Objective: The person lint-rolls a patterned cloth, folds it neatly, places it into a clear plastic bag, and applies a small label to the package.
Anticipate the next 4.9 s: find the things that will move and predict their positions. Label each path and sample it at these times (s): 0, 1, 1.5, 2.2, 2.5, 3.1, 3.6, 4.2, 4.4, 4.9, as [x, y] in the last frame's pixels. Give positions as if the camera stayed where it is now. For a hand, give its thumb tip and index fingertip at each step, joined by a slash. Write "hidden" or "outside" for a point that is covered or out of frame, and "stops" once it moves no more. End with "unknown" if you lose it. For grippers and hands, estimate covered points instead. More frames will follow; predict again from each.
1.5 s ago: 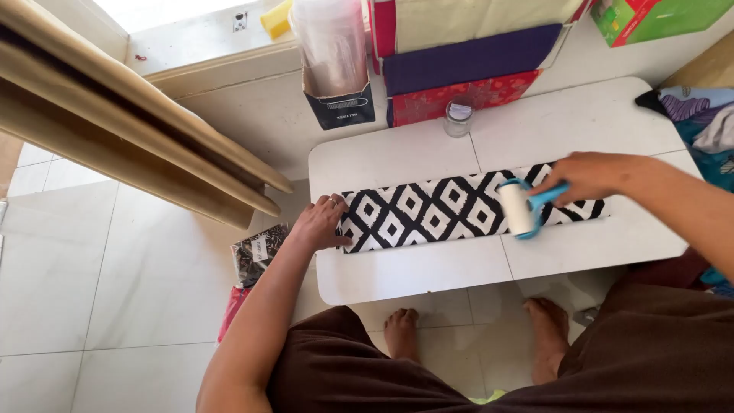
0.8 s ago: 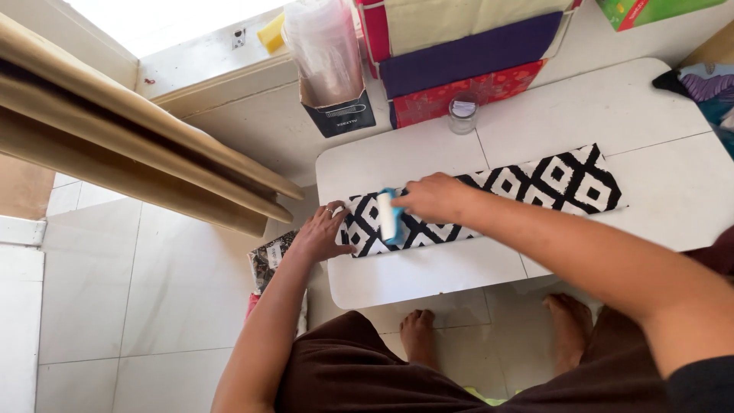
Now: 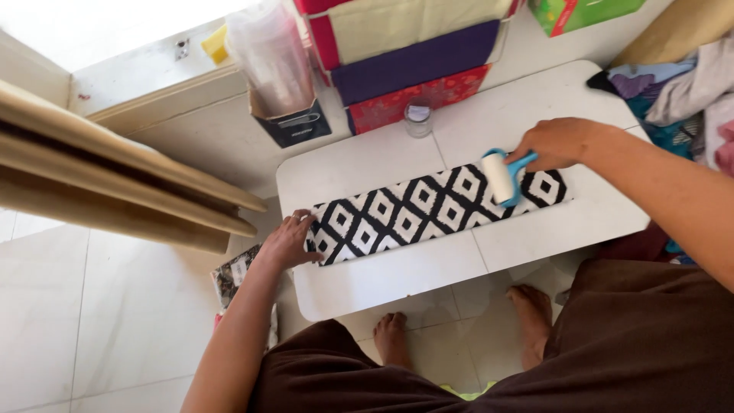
blue lint roller: [502, 178] [442, 214] [324, 236] [535, 178] [572, 172] [531, 168] [524, 173] [480, 182] [438, 186] [322, 205]
left hand: [320, 260]/[314, 219] [318, 244]/[314, 213] [312, 238]/[311, 214] [317, 255]/[316, 217] [319, 255]/[319, 220] [317, 254]/[318, 221] [316, 254]/[316, 220] [314, 255]/[313, 216] [311, 247]/[308, 219] [310, 241]/[310, 231]
right hand: [527, 166]/[513, 168] [469, 207]/[448, 202] [348, 231]/[328, 226] [567, 173]/[541, 169] [597, 156]/[607, 171] [559, 155]/[562, 163] [548, 149]/[547, 149] [509, 178]/[488, 165] [466, 179]/[448, 171] [344, 197]/[328, 191]

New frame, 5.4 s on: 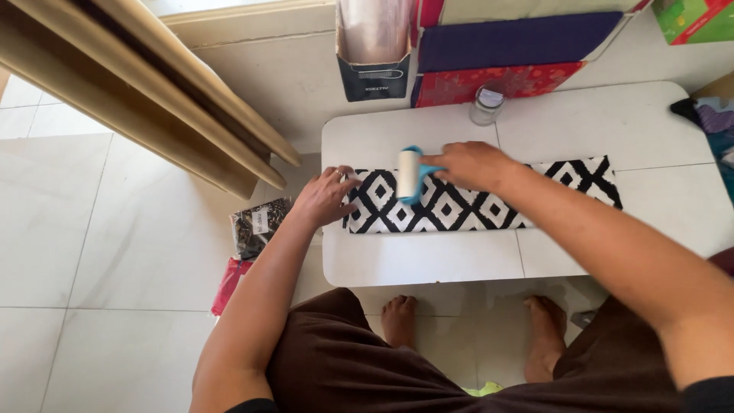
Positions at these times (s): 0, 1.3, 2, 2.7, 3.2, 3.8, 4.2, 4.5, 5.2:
blue lint roller: [411, 174] [527, 217] [535, 210] [356, 220] [601, 151] outside outside outside outside
black and white patterned cloth: [482, 204] [482, 204] [482, 204] [482, 204] [482, 204] [482, 204] [482, 204] [481, 200] [490, 147]
left hand: [353, 209]/[357, 186] [355, 234]/[362, 198] [350, 230]/[359, 199] [342, 191]/[355, 183] [352, 210]/[356, 194] [365, 189]/[380, 160] [372, 191]/[383, 160] [368, 191]/[375, 172] [362, 161]/[361, 148]
right hand: [439, 174]/[422, 163] [565, 217]/[545, 205] [577, 210]/[553, 200] [371, 220]/[364, 213] [665, 152]/[637, 129] outside outside [602, 139]/[602, 107] [614, 152]/[615, 141]

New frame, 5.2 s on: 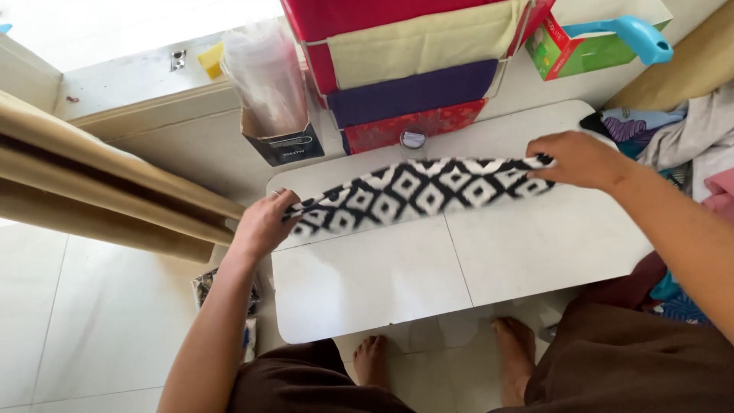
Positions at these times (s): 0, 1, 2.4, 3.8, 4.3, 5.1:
blue lint roller: [610, 29] [610, 29] [424, 213] [425, 236] [305, 247] [481, 210]
black and white patterned cloth: [413, 189] [411, 232] [418, 241] stops
left hand: [297, 219]/[294, 208] [308, 275]/[309, 249] [308, 280]/[310, 250] [302, 265]/[304, 253] [286, 253]/[287, 241] [302, 277]/[307, 250]
right hand: [530, 176]/[530, 164] [512, 241]/[514, 217] [462, 213]/[447, 204] [446, 240]/[431, 229] [319, 249]/[307, 243] [488, 206]/[481, 200]

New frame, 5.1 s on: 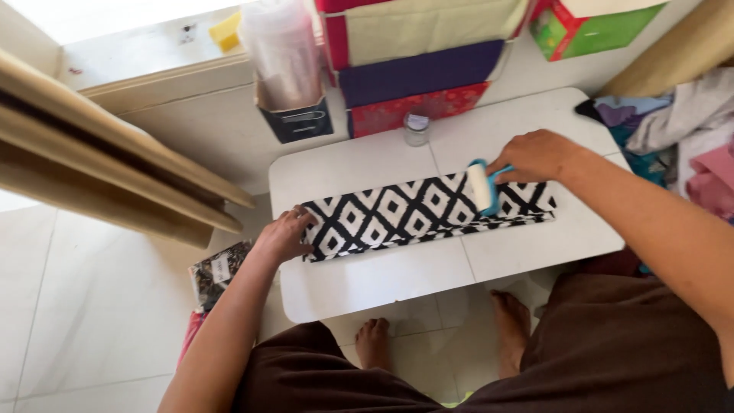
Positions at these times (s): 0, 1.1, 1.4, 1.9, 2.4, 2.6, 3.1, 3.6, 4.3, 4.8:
blue lint roller: [484, 187] [362, 236] [314, 250] [320, 222] [329, 220] [368, 212] [519, 189] [577, 97] [600, 8] [600, 8]
left hand: [310, 252]/[314, 226] [300, 224]/[309, 208] [297, 229]/[305, 213] [290, 213]/[297, 205] [309, 236]/[309, 220] [311, 240]/[311, 217] [312, 244]/[317, 218] [310, 243]/[321, 217] [321, 237]/[321, 200] [454, 186]/[421, 165]
right hand: [493, 179]/[486, 175] [371, 233]/[364, 230] [317, 247]/[311, 243] [334, 216]/[325, 213] [339, 214]/[332, 210] [376, 202]/[372, 199] [526, 178]/[524, 175] [631, 117]/[611, 81] outside [514, 184]/[535, 175]

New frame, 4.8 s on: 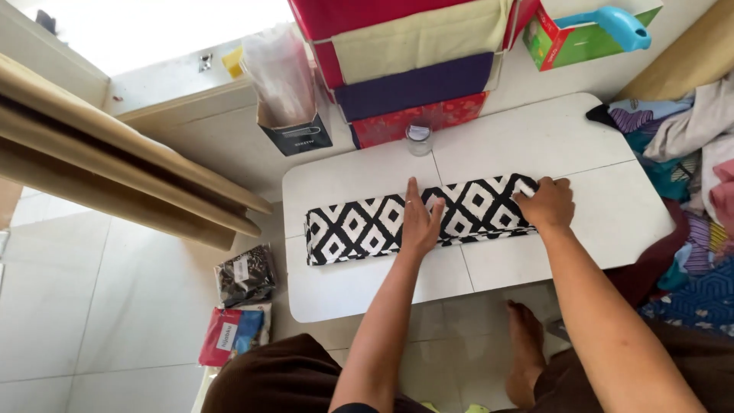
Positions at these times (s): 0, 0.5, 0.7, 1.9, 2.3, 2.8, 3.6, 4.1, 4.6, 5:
blue lint roller: [596, 19] [596, 19] [596, 19] [596, 19] [596, 19] [596, 19] [391, 226] [482, 216] [416, 227] [349, 234]
black and white patterned cloth: [427, 216] [474, 208] [477, 204] [401, 228] [399, 228] [389, 234] stops
left hand: [444, 200]/[415, 179] [476, 200]/[444, 176] [482, 196]/[454, 171] [399, 240]/[391, 217] [370, 253]/[354, 210] [309, 236]/[309, 222] [352, 265]/[354, 232] [359, 248]/[352, 233] [354, 259]/[353, 231] [335, 238]/[339, 230]
right hand: [517, 197]/[541, 188] [567, 170]/[601, 146] [555, 149]/[585, 117] [411, 235]/[411, 202] [423, 226]/[425, 194] [572, 32]/outside [415, 222]/[401, 213] [502, 204]/[488, 201] [436, 223]/[427, 217] [368, 230]/[357, 223]

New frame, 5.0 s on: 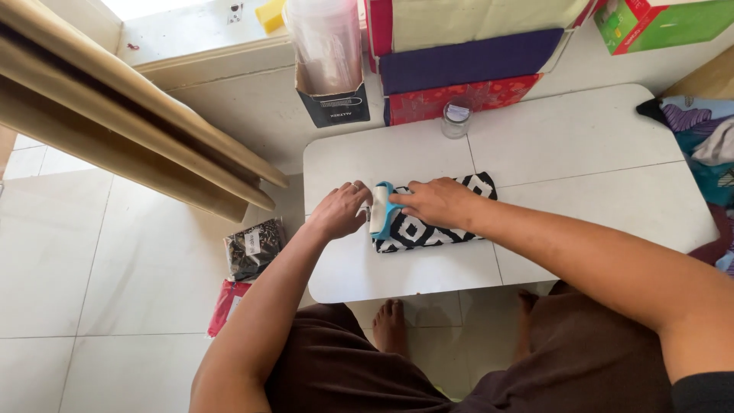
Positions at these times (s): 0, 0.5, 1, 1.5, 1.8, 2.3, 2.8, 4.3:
blue lint roller: [383, 210] [391, 235] [388, 229] [415, 227] [485, 220] [449, 197] [389, 200] [477, 209]
left hand: [364, 214]/[368, 205] [359, 213]/[364, 210] [358, 213]/[364, 207] [383, 237]/[384, 211] [379, 241]/[379, 209] [365, 218]/[368, 208] [372, 231]/[375, 212] [380, 236]/[382, 222]
right hand: [405, 208]/[392, 200] [412, 230]/[398, 227] [410, 226]/[397, 222] [439, 227]/[426, 217] [514, 213]/[494, 204] [469, 190]/[455, 183] [408, 197]/[396, 190] [496, 176]/[501, 183]

